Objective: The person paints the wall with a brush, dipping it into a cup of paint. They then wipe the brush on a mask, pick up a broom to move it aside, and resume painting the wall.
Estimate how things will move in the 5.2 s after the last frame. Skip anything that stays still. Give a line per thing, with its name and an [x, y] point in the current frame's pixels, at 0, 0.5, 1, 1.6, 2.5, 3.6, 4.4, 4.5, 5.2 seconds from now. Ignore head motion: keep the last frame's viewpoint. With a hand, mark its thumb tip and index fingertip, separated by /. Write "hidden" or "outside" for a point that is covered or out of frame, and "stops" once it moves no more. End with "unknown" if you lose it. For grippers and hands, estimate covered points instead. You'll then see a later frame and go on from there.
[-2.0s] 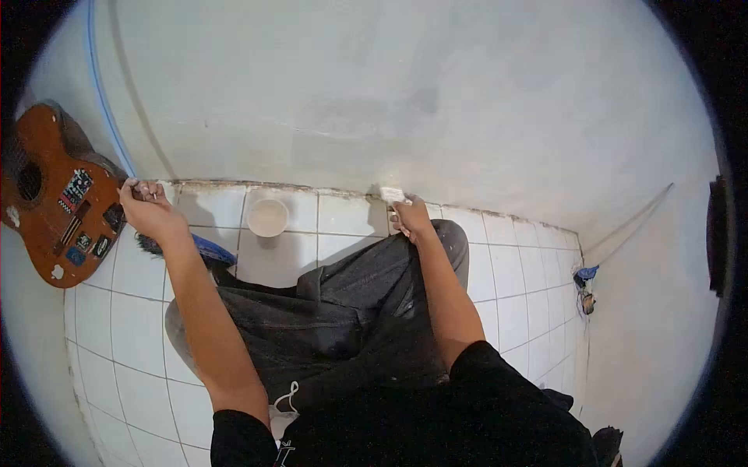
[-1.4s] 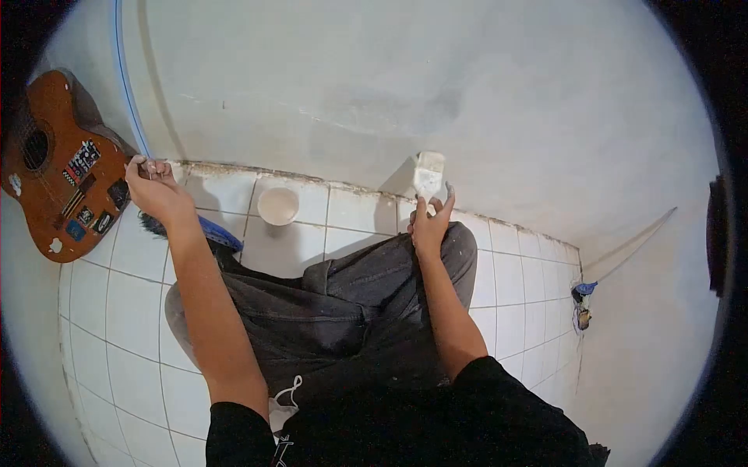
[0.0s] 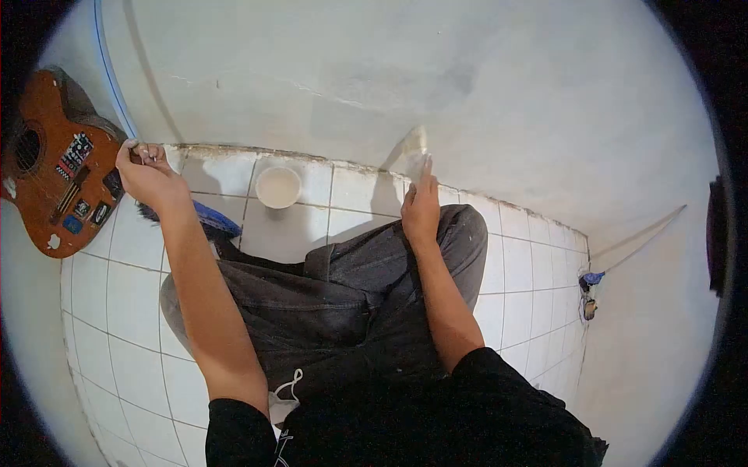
white paintbrush: [418, 160] [404, 171] [414, 171] [406, 157] [382, 169] [416, 179] [403, 159] [406, 165] [411, 175]
left hand: [127, 143]/[134, 144] [130, 142]/[137, 144] [129, 143]/[136, 144] [135, 141]/[143, 141] [138, 139]/[147, 142] [166, 124]/[175, 130] stops
right hand: [414, 190]/[429, 157] [410, 194]/[417, 161] [412, 193]/[424, 159] [411, 182]/[424, 152] [393, 188]/[389, 171] [437, 171]/[418, 181] [397, 187]/[410, 159] [395, 191]/[402, 166] [421, 171]/[412, 166]

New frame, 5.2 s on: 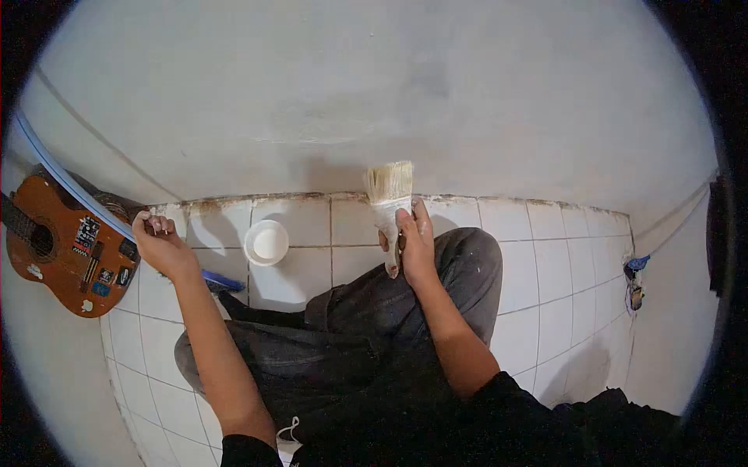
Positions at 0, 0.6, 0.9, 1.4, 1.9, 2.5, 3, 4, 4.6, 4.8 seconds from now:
white paintbrush: [390, 212] [423, 207] [439, 196] [415, 199] [414, 193] [451, 181] [420, 178] [420, 183] [410, 208] [394, 204]
right hand: [399, 207]/[393, 200] [434, 196]/[426, 191] [456, 186]/[444, 186] [422, 187]/[416, 190] [420, 178]/[415, 181] [438, 188]/[462, 178] [412, 197]/[424, 170] [419, 211]/[419, 184] [412, 203]/[420, 177] [394, 208]/[402, 182]

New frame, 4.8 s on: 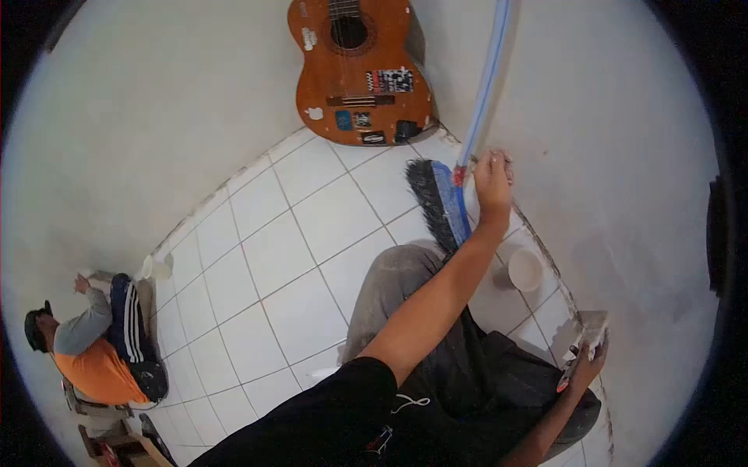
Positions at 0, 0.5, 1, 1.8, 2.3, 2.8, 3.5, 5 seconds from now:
white paintbrush: [587, 340] [578, 334] [580, 341] [586, 324] [590, 333] [586, 331] [584, 330] [574, 334]
blue broom with black bristles: [479, 113] [479, 113] [479, 113] [479, 113] [479, 113] [473, 111] [432, 96] [459, 116]
left hand: [499, 151]/[507, 161] [504, 152]/[512, 164] [501, 155]/[509, 165] [486, 138]/[492, 146] [457, 119]/[434, 97] [457, 127]/[443, 113] [432, 124]/[425, 115] [455, 126]/[453, 137]
right hand: [586, 343]/[602, 333] [584, 336]/[585, 325] [587, 339]/[584, 329] [579, 329]/[586, 322] [583, 343]/[592, 329] [579, 338]/[594, 329] [575, 337]/[590, 328] [566, 333]/[582, 325]

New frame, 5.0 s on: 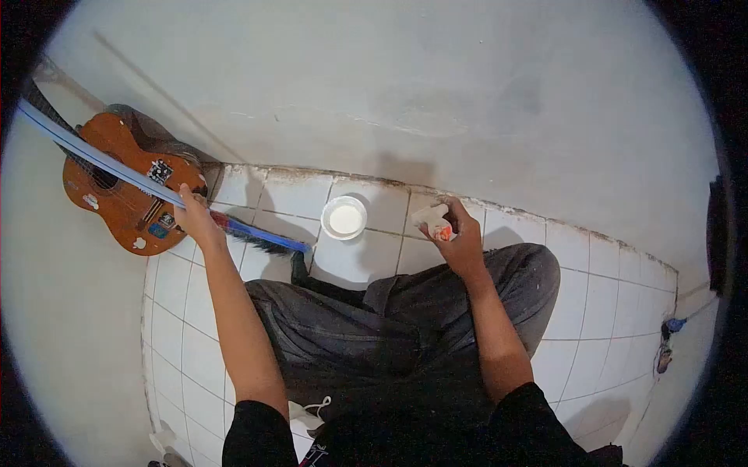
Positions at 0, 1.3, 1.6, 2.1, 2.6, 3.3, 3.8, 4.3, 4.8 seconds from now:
blue broom with black bristles: [158, 190] [135, 213] [141, 204] [144, 197] [143, 197] [164, 181] [136, 196] [118, 225] [116, 232]
left hand: [182, 184]/[190, 191] [159, 202]/[167, 212] [167, 197]/[173, 197] [171, 190]/[177, 195] [167, 190]/[167, 199] [191, 188]/[188, 195] [167, 191]/[187, 204] [149, 205]/[162, 214] [145, 209]/[162, 216]

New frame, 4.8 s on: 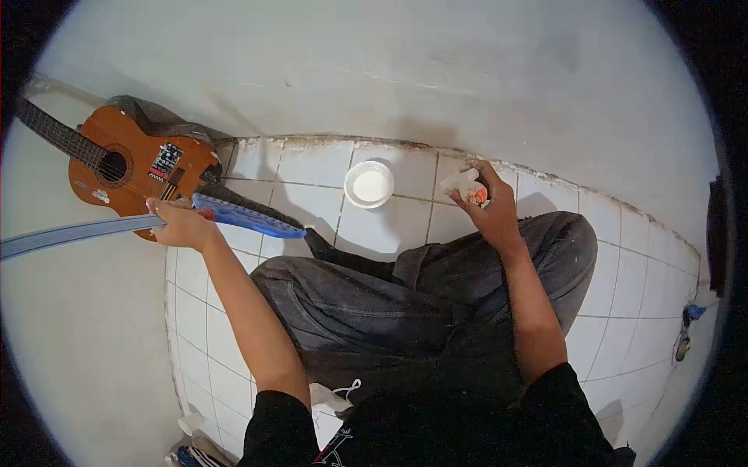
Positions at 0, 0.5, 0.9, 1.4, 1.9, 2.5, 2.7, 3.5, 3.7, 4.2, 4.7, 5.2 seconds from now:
white paintbrush: [470, 187] [469, 188] [473, 189] [469, 184] [466, 184] [462, 157] [390, 142] [362, 171] [364, 167] [425, 145] [476, 174] [506, 165]
blue broom with black bristles: [123, 225] [137, 195] [144, 198] [144, 189] [161, 170] [163, 179] [161, 187] [159, 181] stops
left hand: [148, 197]/[167, 202] [167, 181]/[186, 183] [159, 193]/[174, 197] [167, 201]/[165, 207] [188, 189]/[181, 193] [179, 184]/[166, 185] [175, 188]/[154, 187] [300, 194]/[299, 179] [300, 205]/[298, 193] [296, 220]/[294, 208] stops
right hand: [456, 193]/[466, 174] [453, 195]/[465, 171] [453, 193]/[468, 171] [452, 193]/[471, 184] [451, 197]/[463, 177] [461, 149]/[470, 122] [383, 145]/[384, 125] [354, 179]/[360, 164] [357, 176]/[360, 162] [433, 133]/[427, 117] [483, 192]/[478, 163] [515, 180]/[505, 163]

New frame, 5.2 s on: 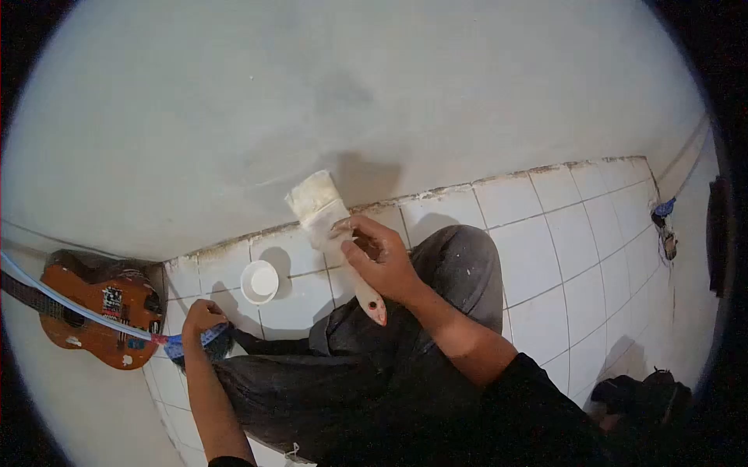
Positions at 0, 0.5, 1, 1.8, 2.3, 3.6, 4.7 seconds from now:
white paintbrush: [333, 236] [413, 175] [422, 174] [419, 173] [411, 185] [436, 198] [408, 190]
left hand: [225, 320]/[219, 316] [225, 314]/[216, 309] [225, 314]/[217, 307] [223, 311]/[215, 307] [223, 310]/[214, 307] [221, 308]/[213, 303] [205, 295]/[205, 294]
right hand: [347, 245]/[333, 234] [418, 187]/[417, 180] [428, 191]/[430, 185] [437, 185]/[432, 182] [421, 191]/[416, 184] [448, 200]/[439, 190] [416, 197]/[410, 188]

